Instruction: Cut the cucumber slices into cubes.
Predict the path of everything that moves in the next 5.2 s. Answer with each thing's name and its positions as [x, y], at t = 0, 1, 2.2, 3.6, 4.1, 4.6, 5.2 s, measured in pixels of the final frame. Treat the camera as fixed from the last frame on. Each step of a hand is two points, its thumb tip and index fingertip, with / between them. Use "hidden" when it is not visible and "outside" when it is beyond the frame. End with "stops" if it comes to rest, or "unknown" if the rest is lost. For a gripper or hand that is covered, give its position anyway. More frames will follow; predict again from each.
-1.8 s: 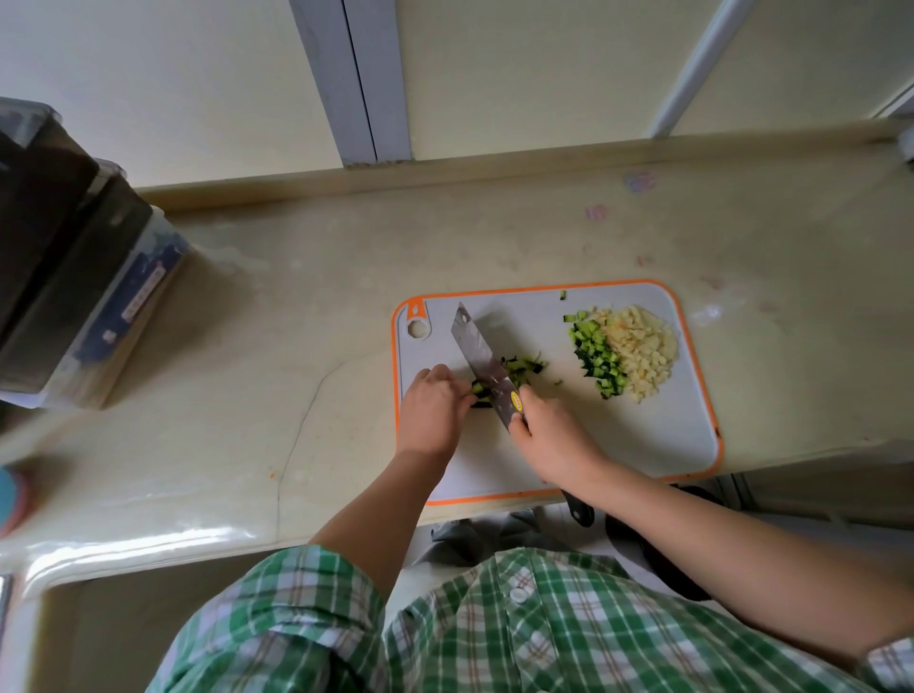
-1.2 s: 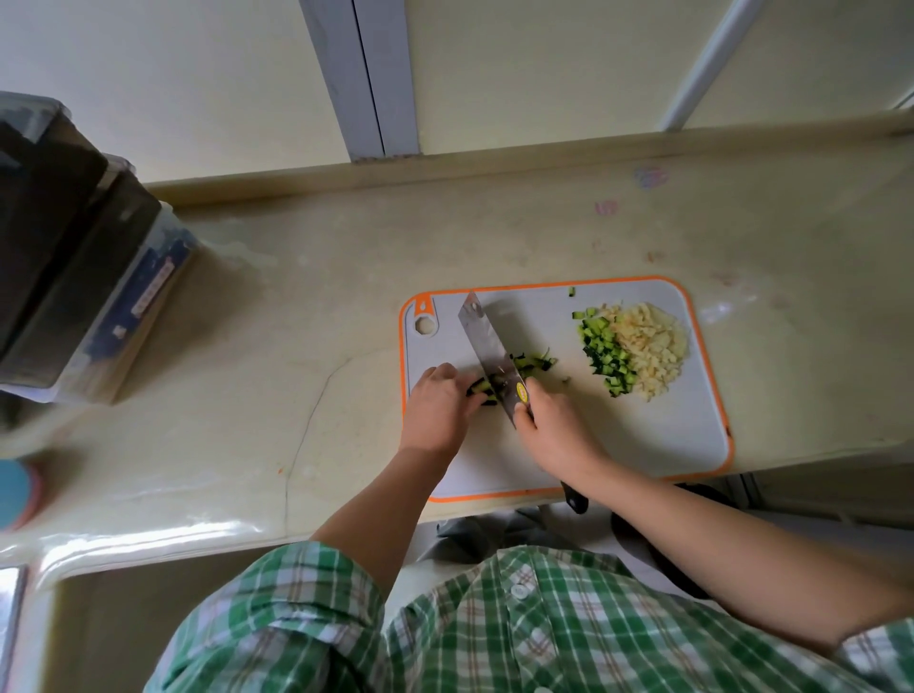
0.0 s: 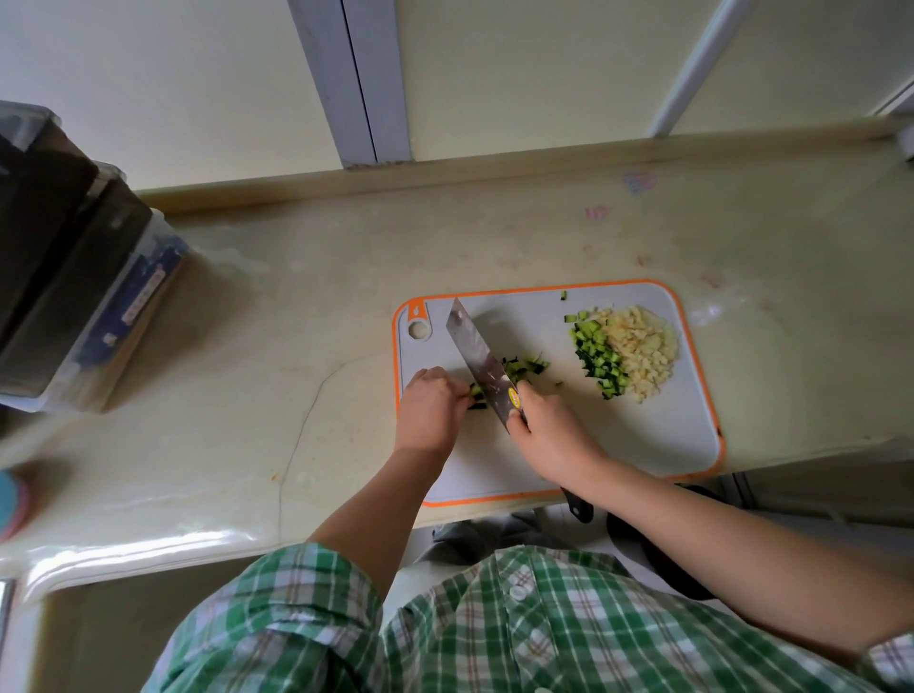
cleaver with black handle: [497, 386] [493, 389] [487, 394] [498, 380] [521, 391] [549, 359] [519, 364]
chopped green cucumber: [486, 391] [482, 391] [498, 385] [522, 371] [539, 371] [547, 370] [560, 367]
left hand: [467, 390]/[467, 393] [465, 392]/[463, 393] [452, 395]/[457, 400] [446, 391]/[450, 392] [428, 395]/[436, 393] [534, 381]/[538, 360] [514, 372]/[529, 382]
right hand: [515, 408]/[521, 413] [513, 413]/[520, 420] [502, 417]/[507, 423] [511, 404]/[518, 414] [536, 414]/[544, 424] [552, 387]/[558, 390] [547, 426]/[540, 399]

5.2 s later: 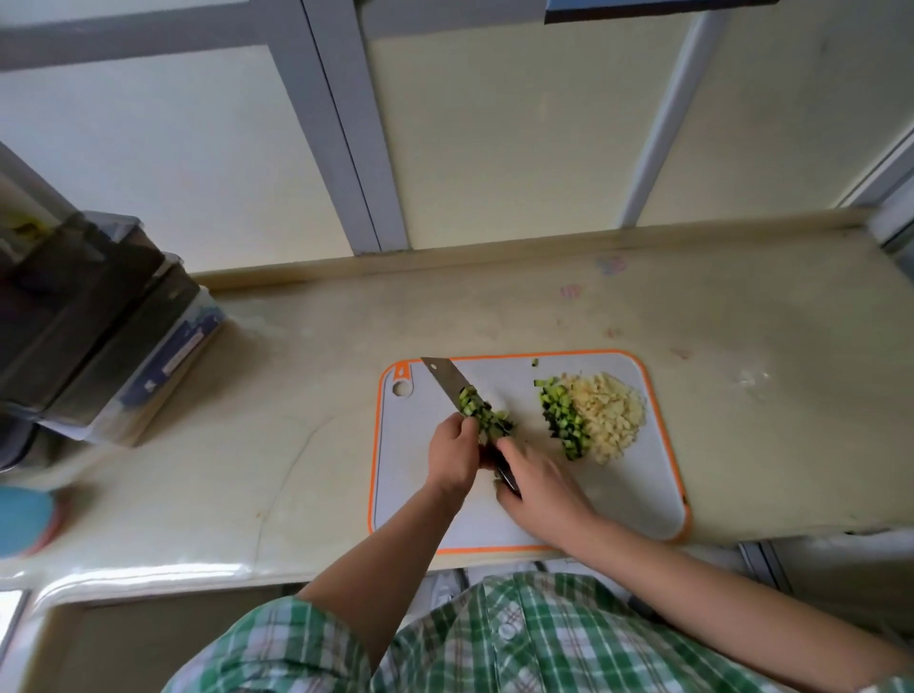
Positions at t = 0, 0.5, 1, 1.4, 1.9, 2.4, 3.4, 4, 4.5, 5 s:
cleaver with black handle: [476, 419] [455, 441] [449, 449] [454, 451] [449, 444] [439, 438] [509, 397] [579, 411] [485, 425] [527, 437]
chopped green cucumber: [486, 414] [472, 423] [465, 420] [482, 420] [472, 425] [481, 436] [481, 436] [513, 429] [499, 468] [550, 411]
left hand: [471, 425]/[487, 437] [439, 432]/[458, 443] [429, 439]/[444, 447] [435, 432]/[447, 450] [426, 429]/[426, 450] [416, 424]/[427, 442] [504, 398]/[512, 396] [510, 421]/[504, 393] [406, 432]/[400, 406] [428, 441]/[432, 409]
right hand: [497, 477]/[493, 451] [481, 459]/[468, 431] [469, 449]/[465, 416] [464, 438]/[456, 407] [477, 429]/[480, 397] [459, 458]/[452, 416] [526, 445]/[513, 406] [592, 431]/[593, 447] [502, 440]/[506, 452] [542, 463]/[546, 473]

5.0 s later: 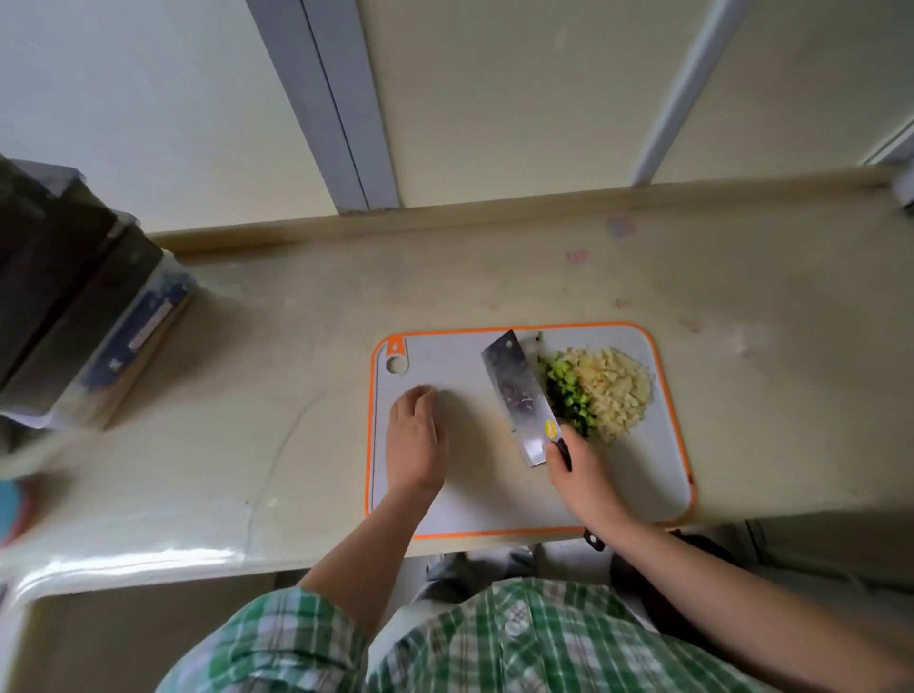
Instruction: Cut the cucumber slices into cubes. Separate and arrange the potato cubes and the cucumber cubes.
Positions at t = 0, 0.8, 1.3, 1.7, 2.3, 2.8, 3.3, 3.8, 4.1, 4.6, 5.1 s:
cleaver with black handle: [533, 419] [486, 408] [465, 403] [475, 411] [314, 416] [296, 410] [294, 420] stops
chopped green cucumber: [557, 391] [531, 399] [534, 398] [553, 391] [540, 403] [540, 403] [555, 399] [571, 397] [537, 403] [557, 405] [560, 402]
left hand: [427, 423]/[430, 388] [470, 397]/[485, 410] [445, 394]/[456, 404] [453, 393]/[469, 405] [322, 424]/[303, 403] [301, 430]/[276, 408] [533, 404]/[536, 368] [569, 404]/[548, 369] [495, 392]/[497, 369] [563, 451]/[545, 371] [538, 409]/[541, 391]
right hand: [548, 446]/[552, 458] [507, 422]/[491, 386] [514, 428]/[501, 384] [494, 388]/[488, 358] [433, 437]/[425, 400] [430, 446]/[420, 415] [614, 401]/[593, 374] [599, 422]/[582, 379] [534, 446]/[539, 368] [582, 439]/[564, 378] [578, 427]/[563, 378]

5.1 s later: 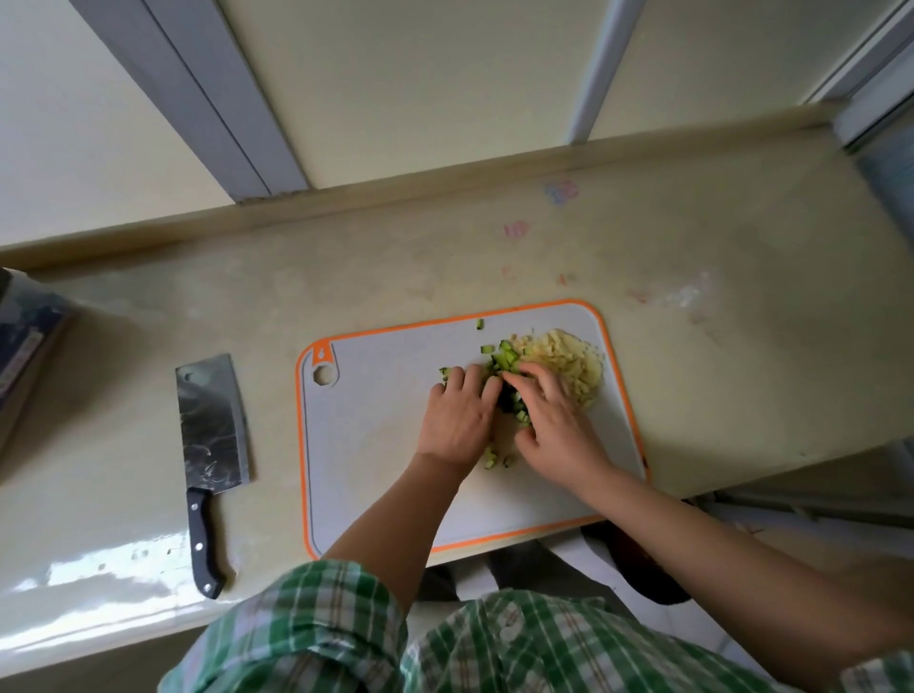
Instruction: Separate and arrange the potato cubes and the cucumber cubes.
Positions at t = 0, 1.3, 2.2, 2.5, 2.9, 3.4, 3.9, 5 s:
chopped green cucumber: [507, 397] [470, 410] [451, 407] [443, 407] [445, 413] [435, 411] [464, 414] [450, 416]
left hand: [485, 407]/[488, 386] [435, 402]/[441, 396] [549, 432]/[531, 400] [513, 422]/[511, 410] [489, 442]/[475, 418] [481, 443]/[484, 431] [452, 435]/[450, 429] [442, 432]/[422, 382]
right hand: [527, 425]/[508, 373] [493, 436]/[479, 395] [570, 424]/[554, 399] [564, 419]/[542, 398] [537, 421]/[526, 413] [528, 431]/[526, 423] [496, 439]/[486, 401] [497, 391]/[479, 370]

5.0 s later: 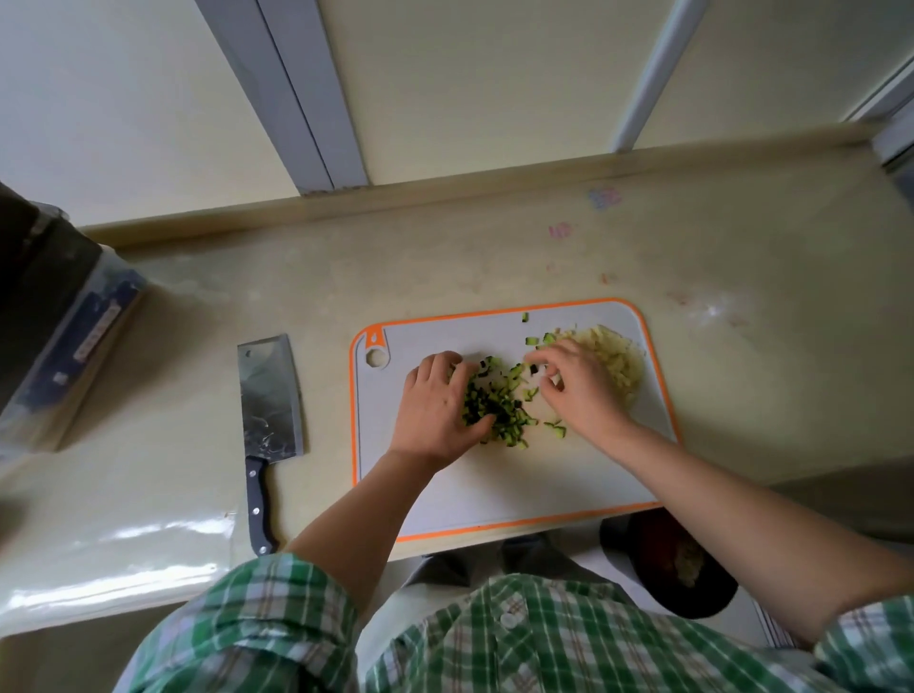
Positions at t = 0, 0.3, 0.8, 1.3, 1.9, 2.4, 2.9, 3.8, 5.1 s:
chopped green cucumber: [496, 402] [506, 405] [495, 409] [470, 395] [470, 395] [505, 408] [471, 393] [493, 400] [482, 398]
left hand: [490, 415]/[471, 368] [516, 392]/[492, 347] [465, 369]/[466, 345] [534, 382]/[536, 369] [531, 380]/[528, 375] [505, 385]/[503, 372] [551, 429]/[549, 416] [478, 389]/[474, 377] [458, 348]/[460, 338]
right hand: [543, 379]/[526, 358] [551, 372]/[524, 339] [502, 369]/[495, 356] [574, 362]/[567, 361] [585, 370]/[575, 363] [579, 374]/[560, 365] [606, 383]/[581, 372] [560, 408]/[556, 413] [522, 318]/[515, 316]

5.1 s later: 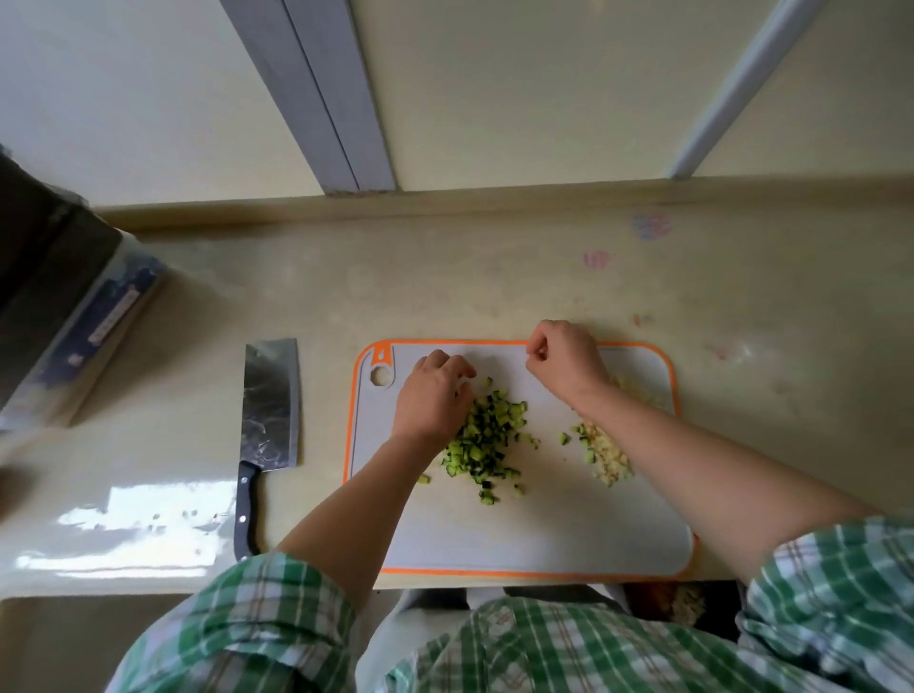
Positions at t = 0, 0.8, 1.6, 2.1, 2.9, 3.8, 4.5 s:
chopped green cucumber: [483, 436] [462, 442] [446, 433] stops
left hand: [465, 381]/[469, 368] [435, 408]/[435, 392] [520, 431]/[529, 415] [532, 432]/[532, 421] [585, 453]/[576, 439] [510, 435]/[503, 420] [570, 437]/[573, 418]
right hand: [538, 355]/[531, 350] [468, 430]/[478, 399] [587, 446]/[578, 431] [596, 462]/[595, 447] [609, 475]/[608, 448] [590, 446]/[585, 423] [621, 428]/[620, 415]

